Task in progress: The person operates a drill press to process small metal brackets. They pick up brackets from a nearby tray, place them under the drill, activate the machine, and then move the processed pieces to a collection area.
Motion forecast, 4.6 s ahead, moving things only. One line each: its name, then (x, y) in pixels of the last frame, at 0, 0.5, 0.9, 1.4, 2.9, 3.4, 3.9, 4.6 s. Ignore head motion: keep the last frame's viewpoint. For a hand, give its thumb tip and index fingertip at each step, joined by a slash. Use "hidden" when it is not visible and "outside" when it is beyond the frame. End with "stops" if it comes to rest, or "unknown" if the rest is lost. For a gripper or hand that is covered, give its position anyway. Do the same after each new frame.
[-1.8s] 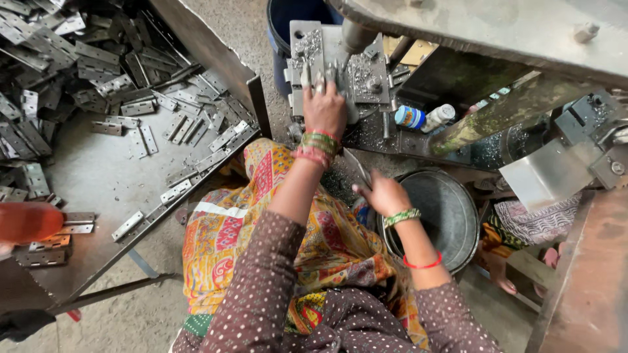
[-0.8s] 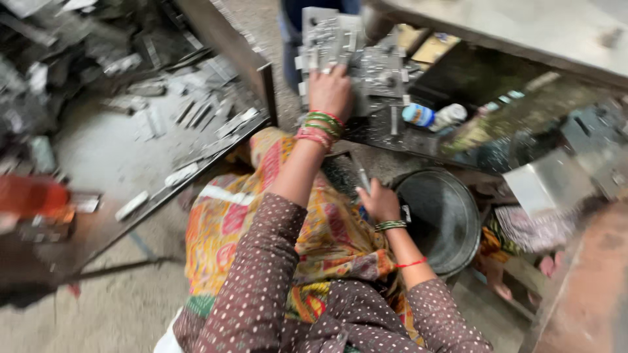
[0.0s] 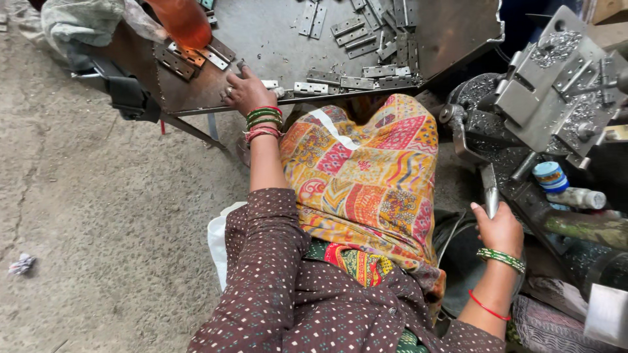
metal drill press lever handle: (490, 190) (479, 187) (459, 186) (459, 182) (460, 185) (442, 188) (448, 187) (471, 185)
steel hinge bracket: (263, 86) (287, 73) (495, 79) (533, 117) (535, 92) (544, 81) (556, 67) hidden
left hand: (260, 84)/(241, 66) (286, 67)/(278, 46) (470, 74)/(467, 45) (485, 122)/(493, 105) (503, 115)/(502, 111) (512, 102)/(509, 100) (515, 94)/(511, 95) (486, 151)/(499, 140)
right hand: (472, 205)/(487, 216) (463, 201)/(480, 212) (445, 196)/(462, 205) (444, 194)/(463, 203) (444, 198)/(462, 205) (431, 199)/(441, 207) (436, 198)/(448, 207) (477, 191)/(494, 192)

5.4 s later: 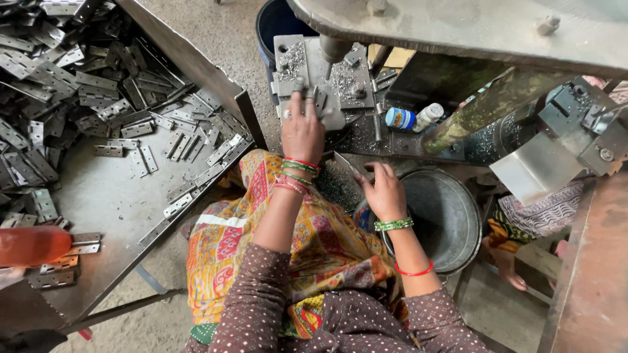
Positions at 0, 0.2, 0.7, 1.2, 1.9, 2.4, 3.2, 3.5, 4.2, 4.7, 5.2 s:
metal drill press lever handle: (351, 170) (350, 168) (354, 171) (354, 170) (355, 171) (361, 175) (385, 160) (384, 157) (375, 152) (364, 156) (358, 165)
steel hinge bracket: (319, 101) (312, 104) (319, 89) (320, 81) (322, 68) (322, 63) stops
steel hinge bracket: (143, 161) (143, 161) (143, 161) (143, 161) (143, 161) (143, 161) (136, 175) (129, 248) (134, 244) (172, 182) (316, 107)
left hand: (315, 118)/(309, 99) (326, 131)/(316, 116) (323, 112)/(322, 110) (323, 106)/(324, 106) (321, 98)/(323, 100) (315, 115)/(310, 105) (152, 169)/(157, 164) (139, 246)/(131, 238) (142, 232)/(142, 233) (173, 189)/(177, 170) (316, 120)/(307, 106)
right hand: (359, 176)/(368, 166) (357, 175)/(367, 166) (353, 180)/(368, 172) (350, 191)/(371, 176) (353, 192)/(371, 185) (359, 193)/(376, 189) (395, 165)/(404, 157) (394, 162)/(402, 154) (383, 159)/(394, 154) (369, 166)/(380, 158) (359, 175)/(369, 166)

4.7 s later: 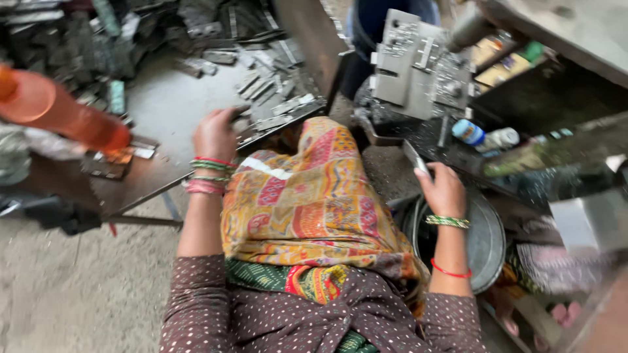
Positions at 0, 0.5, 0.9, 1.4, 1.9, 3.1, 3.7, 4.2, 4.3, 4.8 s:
metal drill press lever handle: (416, 160) (408, 166) (406, 173) (405, 176) (406, 171) (406, 168) (407, 167) (409, 171) (409, 170) (395, 180)
steel hinge bracket: (238, 118) (401, 94) (416, 103) (416, 79) (417, 66) hidden hidden hidden hidden hidden
steel hinge bracket: hidden hidden hidden hidden hidden hidden (420, 70) (421, 94) (419, 86) (418, 76)
left hand: (229, 126)/(238, 109) (387, 108)/(383, 91) (401, 129)/(401, 116) (408, 99)/(407, 95) (407, 93)/(406, 90) (398, 101)/(397, 106) (409, 99)/(409, 89) (404, 120)/(401, 109) (405, 111)/(402, 106) (405, 99)/(404, 92)
right hand: (418, 170)/(430, 167) (407, 176)/(418, 170) (397, 186)/(417, 178) (397, 191)/(415, 190) (399, 189)/(419, 191) (404, 180)/(419, 179) (405, 174)/(420, 169) (406, 176)/(418, 170) (406, 177)/(418, 172) (387, 192)/(403, 190)

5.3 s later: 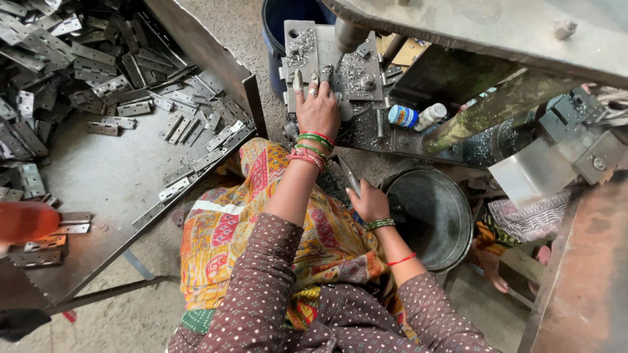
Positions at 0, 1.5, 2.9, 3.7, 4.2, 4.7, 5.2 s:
metal drill press lever handle: (348, 176) (356, 177) (378, 156) (367, 153) (355, 160) (359, 164) (354, 175)
steel hinge bracket: (329, 71) (331, 50) stops
steel hinge bracket: hidden hidden (133, 224) (136, 195) (323, 96) (335, 105) (331, 79)
left hand: (329, 100)/(327, 96) (330, 99)/(331, 96) (109, 217)/(110, 201) (129, 188)/(122, 181) (314, 112)/(307, 86) (337, 133)/(333, 123) (333, 102)/(332, 99)
right hand: (346, 189)/(360, 186) (352, 192)/(367, 187) (390, 165)/(401, 158) (375, 162)/(387, 155) (362, 170)/(372, 161) (354, 180)/(371, 170) (354, 188)/(368, 185)

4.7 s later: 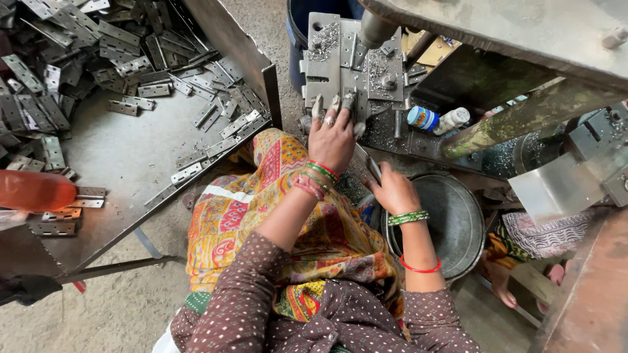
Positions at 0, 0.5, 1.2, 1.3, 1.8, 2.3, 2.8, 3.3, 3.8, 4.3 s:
metal drill press lever handle: (370, 164) (364, 174) (365, 177) (365, 177) (363, 178) (370, 164) (366, 160) (371, 164) (367, 175) (366, 179)
steel hinge bracket: (351, 101) (350, 74) (351, 61) (352, 62) (350, 52) hidden hidden hidden hidden hidden
steel hinge bracket: hidden hidden hidden hidden hidden hidden (337, 81) (352, 94) (352, 74) (353, 72)
left hand: (351, 130)/(347, 120) (350, 98)/(349, 94) (351, 92)/(350, 94) (351, 93)/(350, 97) (348, 80)/(346, 85) (351, 136)/(351, 125) (349, 91)/(345, 80) (352, 115)/(349, 107) (352, 98)/(351, 95) (353, 100)/(352, 97)
right hand: (364, 179)/(382, 171) (363, 188)/(378, 185) (360, 192)/(374, 191) (360, 192)/(375, 189) (360, 192)/(374, 187) (371, 168)/(391, 152) (372, 169)/(390, 154) (372, 171)/(389, 157) (361, 190)/(376, 187) (362, 189)/(377, 187)

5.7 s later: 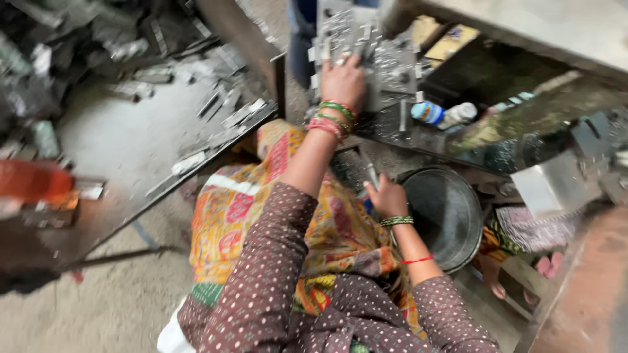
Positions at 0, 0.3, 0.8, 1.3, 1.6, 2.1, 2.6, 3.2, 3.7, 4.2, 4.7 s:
metal drill press lever handle: (370, 169) (385, 155) (394, 156) (401, 158) (401, 159) (400, 160) (387, 163) (375, 160) (373, 157) (373, 160) (365, 169)
steel hinge bracket: hidden (209, 105) (209, 105) (216, 106) (221, 106) (232, 107) (307, 67) (359, 85) (358, 84) (362, 84) (360, 63)
left hand: (360, 80)/(359, 82) (285, 121)/(276, 101) (238, 123)/(237, 112) (242, 121)/(242, 116) (250, 121)/(249, 117) (235, 116)/(227, 106) (305, 89)/(298, 67) (347, 110)/(350, 99) (336, 84)/(333, 62) (360, 111)/(355, 104) (356, 89)/(354, 86)
right hand: (365, 182)/(379, 182) (383, 173)/(398, 169) (399, 167)/(414, 158) (408, 171)/(423, 161) (407, 172)/(423, 162) (405, 172)/(420, 162) (383, 172)/(399, 159) (374, 171)/(385, 159) (371, 170)/(384, 158) (371, 170)/(384, 158) (361, 184)/(375, 174)

